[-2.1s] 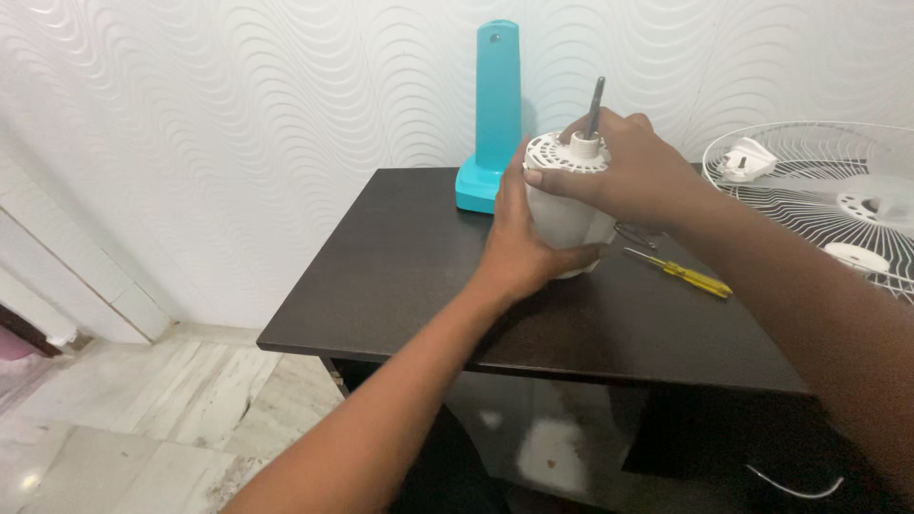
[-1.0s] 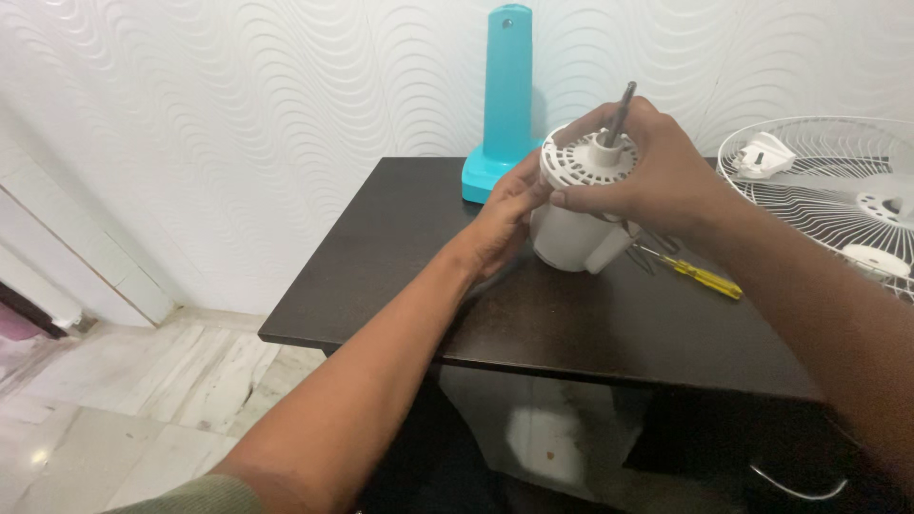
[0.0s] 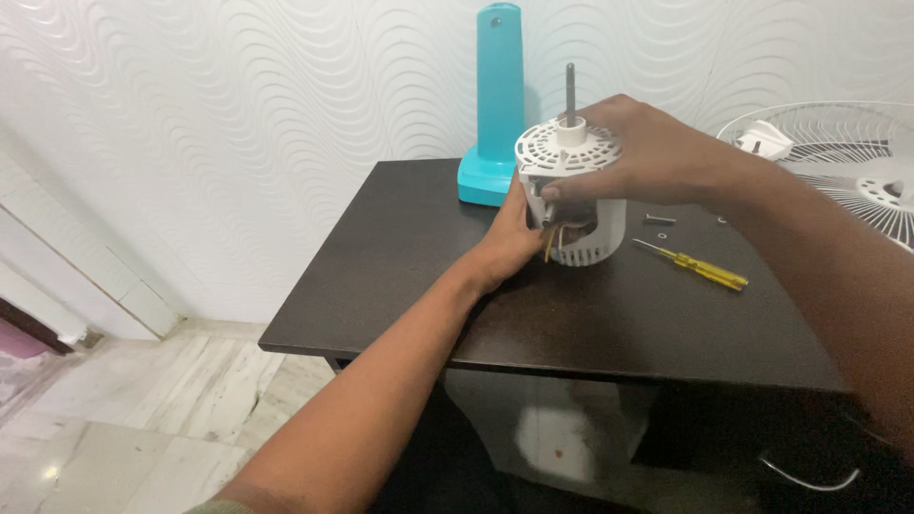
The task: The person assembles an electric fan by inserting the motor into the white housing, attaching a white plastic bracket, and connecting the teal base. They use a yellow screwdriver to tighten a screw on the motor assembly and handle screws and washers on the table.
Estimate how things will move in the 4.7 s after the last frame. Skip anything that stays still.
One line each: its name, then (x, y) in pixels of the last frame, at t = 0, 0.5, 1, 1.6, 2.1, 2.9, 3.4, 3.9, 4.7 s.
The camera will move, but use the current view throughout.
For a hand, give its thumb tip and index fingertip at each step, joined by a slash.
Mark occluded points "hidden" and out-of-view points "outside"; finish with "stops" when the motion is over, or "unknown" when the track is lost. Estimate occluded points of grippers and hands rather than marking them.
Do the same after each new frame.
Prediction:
white plastic motor housing: (588, 231) (590, 234) (591, 234) (576, 230) (580, 217) (590, 215) (593, 216) (598, 213) (590, 207)
fan motor with vented white plate and shaft: (568, 147) (581, 150) (593, 147) (586, 154) (606, 151) (670, 204) (675, 207) (680, 190) (668, 177)
left hand: (578, 233)/(539, 147) (571, 231)/(538, 143) (576, 236)/(553, 144) (583, 251)/(546, 137) (588, 260)/(556, 145) (584, 259)/(564, 166) (588, 263)/(567, 172) (593, 274)/(571, 175) (598, 268)/(560, 184)
right hand: (558, 194)/(576, 142) (570, 211)/(573, 133) (589, 205)/(586, 133) (586, 223)/(583, 132) (620, 211)/(614, 89) (635, 236)/(654, 173) (654, 248)/(660, 161) (669, 227)/(701, 126) (632, 217)/(660, 140)

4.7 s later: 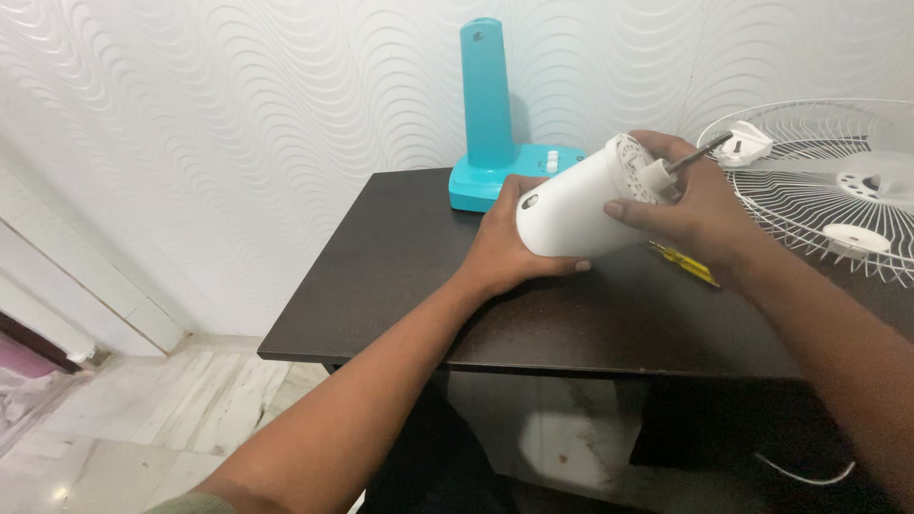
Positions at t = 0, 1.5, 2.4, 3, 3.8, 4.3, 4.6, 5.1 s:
white plastic motor housing: (574, 210) (606, 211) (578, 231) (572, 228) (573, 222) (575, 225) stops
fan motor with vented white plate and shaft: (647, 177) (667, 160) (579, 158) (567, 158) (566, 152) (577, 137) (572, 158) (577, 153)
left hand: (584, 268)/(545, 189) (604, 255)/(565, 194) (599, 252)/(554, 169) (595, 254)/(545, 162) (594, 247)/(549, 167) (592, 256)/(545, 169) (593, 256)/(543, 169) (599, 266)/(531, 158)
right hand: (613, 217)/(638, 142) (656, 178)/(683, 122) (553, 215)/(556, 132) (548, 211)/(549, 137) (543, 197)/(549, 148) (550, 181)/(560, 134) (536, 205)/(561, 154) (540, 194)/(567, 150)

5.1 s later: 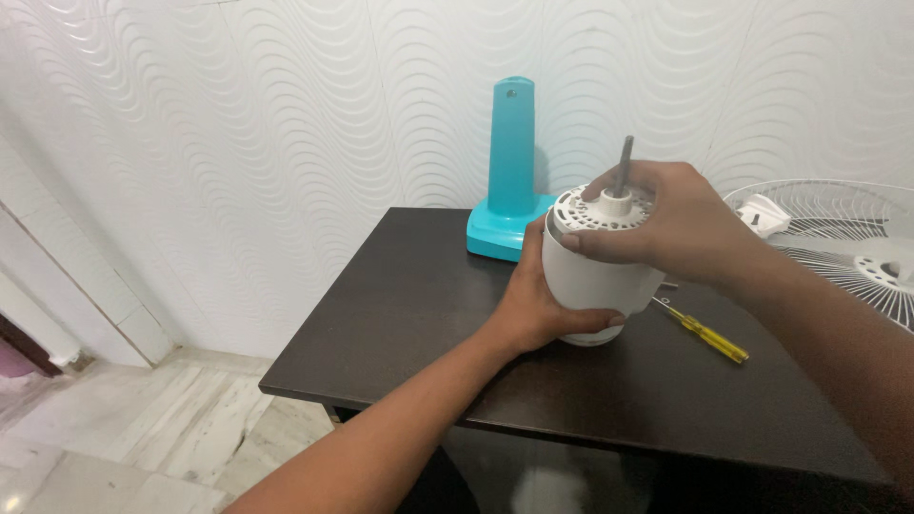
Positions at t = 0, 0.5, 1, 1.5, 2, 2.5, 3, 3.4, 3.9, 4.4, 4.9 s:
white plastic motor housing: (597, 283) (588, 289) (593, 283) (603, 285) (599, 290) (607, 294) (605, 245) (623, 242) (614, 241) (620, 246) (617, 276)
fan motor with vented white plate and shaft: (607, 211) (597, 218) (601, 219) (631, 208) (625, 210) (644, 215) (691, 206) (724, 207) (714, 208) (706, 206) (681, 225)
left hand: (617, 322)/(558, 208) (617, 322)/(561, 206) (616, 319)/(565, 204) (617, 323)/(572, 202) (608, 328)/(577, 207) (609, 336)/(592, 234) (584, 272)/(534, 188) (604, 294)/(592, 232) (600, 293)/(604, 241) (610, 313)/(557, 203) (613, 322)/(579, 246)
right hand: (568, 246)/(595, 206) (557, 253)/(594, 204) (574, 282)/(586, 198) (598, 263)/(609, 200) (600, 272)/(615, 197) (611, 275)/(636, 202) (664, 251)/(681, 193) (706, 251)/(723, 190) (694, 268)/(713, 186) (683, 247)/(712, 190) (656, 264)/(676, 206)

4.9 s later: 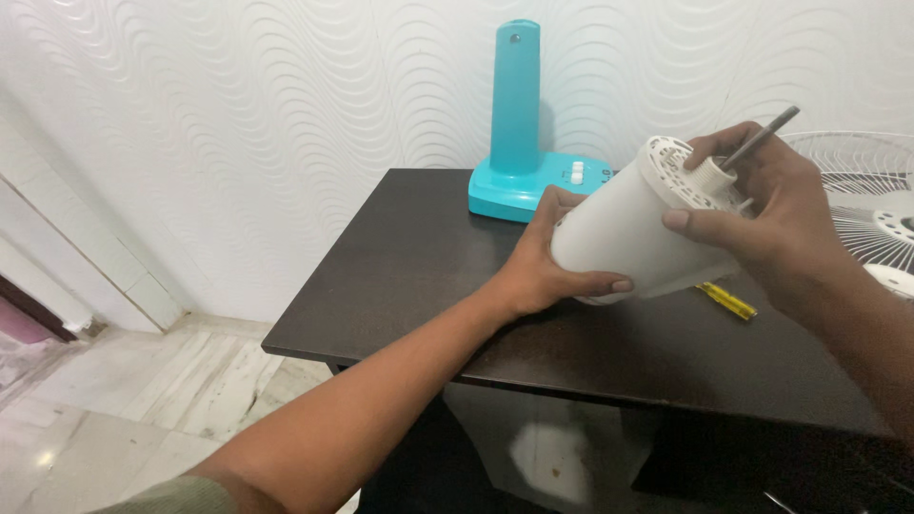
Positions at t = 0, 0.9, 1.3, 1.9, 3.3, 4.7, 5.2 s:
white plastic motor housing: (628, 238) (649, 250) (626, 249) (616, 250) (681, 256) stops
fan motor with vented white plate and shaft: (698, 181) (656, 166) (620, 178) (610, 177) (739, 188) (761, 220) (760, 221)
left hand: (624, 287)/(588, 209) (638, 297)/(602, 215) (631, 292)/(606, 199) (626, 286)/(601, 201) (650, 329)/(645, 232) (650, 335)/(638, 222) (644, 329)/(633, 221)
right hand: (670, 224)/(694, 161) (616, 199)/(658, 144) (637, 161)/(634, 139) (626, 181)/(620, 163) (713, 220)/(712, 163) (812, 164)/(743, 183) (812, 173)/(757, 194)

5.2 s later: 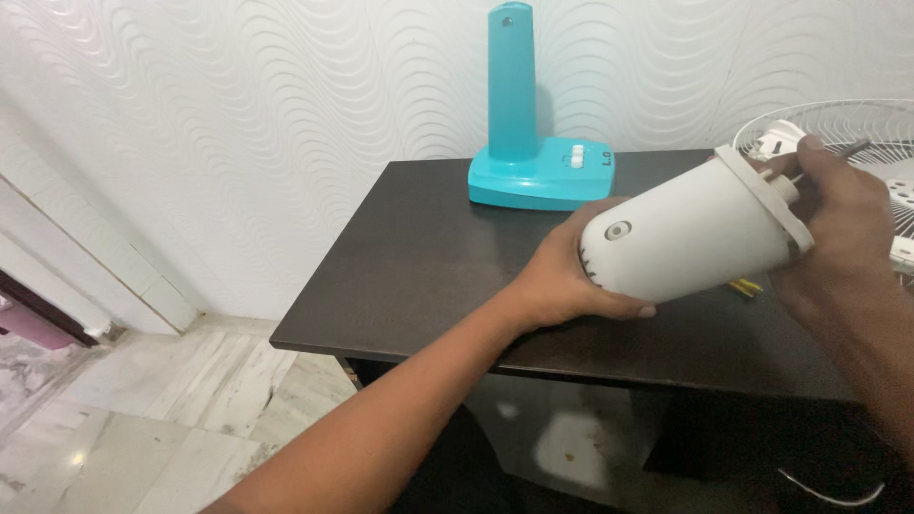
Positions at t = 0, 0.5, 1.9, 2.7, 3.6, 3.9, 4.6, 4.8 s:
white plastic motor housing: (681, 233) (690, 235) (661, 235) (659, 228) (647, 224) (645, 221) (654, 224) (651, 229)
fan motor with vented white plate and shaft: (767, 197) (773, 195) (700, 173) (699, 165) (688, 159) (689, 156) (709, 152) (701, 156)
left hand: (648, 316)/(633, 204) (655, 322)/(637, 207) (658, 313)/(616, 185) (660, 308)/(617, 179) (649, 294)/(585, 208) (650, 295)/(580, 200) (612, 286)/(588, 220) (607, 296)/(585, 229)
right hand: (821, 143)/(763, 169) (832, 134)/(762, 165) (687, 109)/(654, 150) (685, 107)/(650, 140) (666, 116)/(641, 134) (673, 115)/(647, 133) (706, 119)/(666, 135) (695, 118)/(660, 138)

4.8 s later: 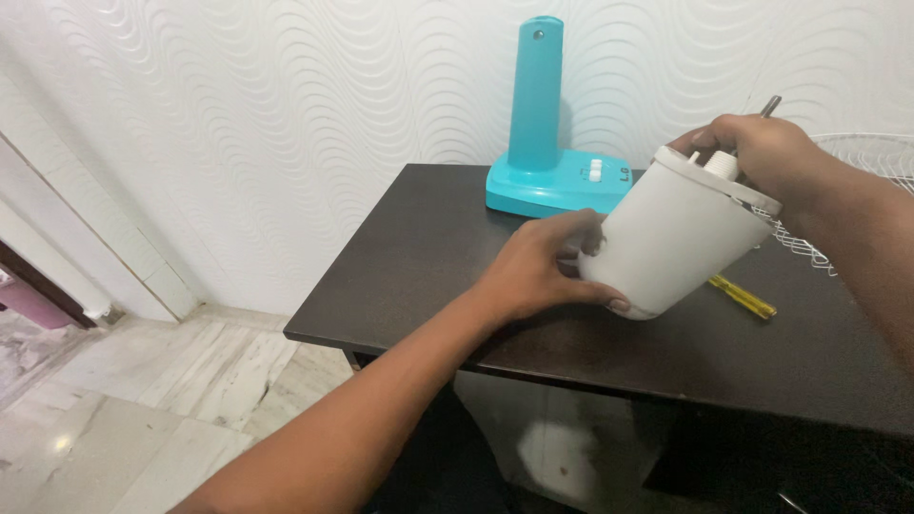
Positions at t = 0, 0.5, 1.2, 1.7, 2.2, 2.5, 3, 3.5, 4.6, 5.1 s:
white plastic motor housing: (668, 243) (624, 263) (631, 252) (635, 252) (626, 245) (620, 250) (616, 249) (620, 248) (624, 249) (631, 249)
fan motor with vented white plate and shaft: (718, 178) (625, 188) (631, 179) (643, 174) (647, 165) (634, 178) (630, 177) (631, 172) (640, 174) (651, 161)
left hand: (622, 304)/(603, 238) (634, 303)/(611, 204) (675, 280)/(596, 177) (671, 283)/(604, 179) (651, 272)/(601, 177) (646, 275)/(598, 174) (649, 278)/(594, 169) (648, 274)/(592, 170) (653, 274)/(589, 163) (659, 278)/(590, 163)
right hand: (716, 141)/(680, 158) (612, 186)/(602, 139) (595, 222)/(620, 161) (608, 215)/(628, 164) (613, 210)/(636, 152) (602, 220)/(625, 164) (593, 218)/(620, 161) (593, 216)/(612, 146) (604, 218)/(622, 145) (619, 202)/(638, 128)

